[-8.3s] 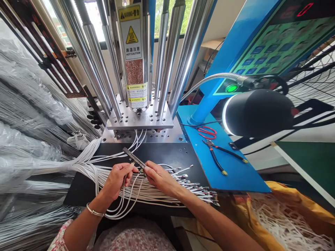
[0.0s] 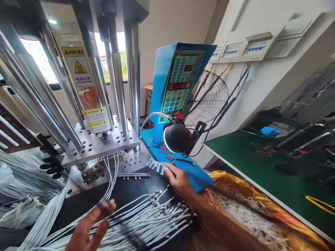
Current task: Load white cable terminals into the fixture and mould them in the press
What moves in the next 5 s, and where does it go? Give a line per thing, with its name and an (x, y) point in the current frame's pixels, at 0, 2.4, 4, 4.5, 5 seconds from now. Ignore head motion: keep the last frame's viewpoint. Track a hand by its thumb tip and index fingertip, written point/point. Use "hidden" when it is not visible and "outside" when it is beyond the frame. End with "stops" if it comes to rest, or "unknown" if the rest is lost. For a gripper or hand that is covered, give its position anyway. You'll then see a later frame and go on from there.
small bunch of white cables: hidden (101, 239) hidden hidden (122, 238)
left hand: (111, 201)/(111, 188) (115, 224)/(114, 218) unknown
right hand: (169, 168)/(162, 162) outside unknown

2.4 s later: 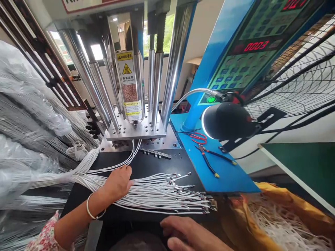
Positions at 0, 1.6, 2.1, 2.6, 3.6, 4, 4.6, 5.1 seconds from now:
metal fixture bar: (156, 153) (156, 153) (156, 153) (152, 150) (140, 162) (138, 164) (136, 166) (134, 170)
small bunch of white cables: (121, 184) hidden hidden (136, 189) (108, 201) (105, 198) (127, 210) (128, 209)

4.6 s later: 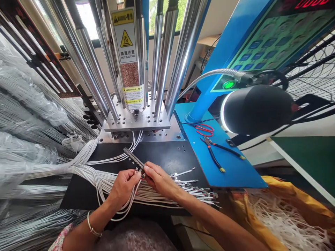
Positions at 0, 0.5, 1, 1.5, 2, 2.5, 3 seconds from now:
small bunch of white cables: (125, 206) (126, 205) (125, 203) (125, 202) (125, 203) (125, 197) (124, 199)
left hand: (142, 172)/(142, 181) (141, 174)/(139, 183) (135, 167)/(137, 174) (134, 168)/(136, 174) (133, 169)/(134, 176) (130, 162)/(133, 172) (129, 162)/(130, 172)

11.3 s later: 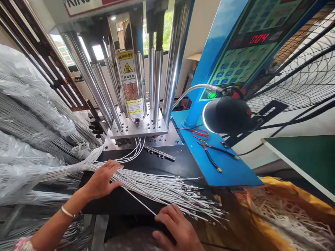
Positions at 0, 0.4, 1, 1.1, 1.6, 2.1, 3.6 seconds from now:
small bunch of white cables: hidden hidden (136, 168) (135, 165) (138, 156) (152, 159) (134, 198)
left hand: (120, 182)/(123, 171) (132, 176)/(129, 182) (143, 163)/(141, 169) (141, 159)/(139, 166) (140, 153)/(136, 160) (160, 160)/(154, 163) (149, 172)/(149, 181)
right hand: (153, 226)/(151, 213) (156, 193)/(155, 178) (162, 191)/(153, 187) (164, 191)/(154, 187) (153, 179)/(149, 177) (169, 163)/(161, 156) (169, 155)/(165, 155)

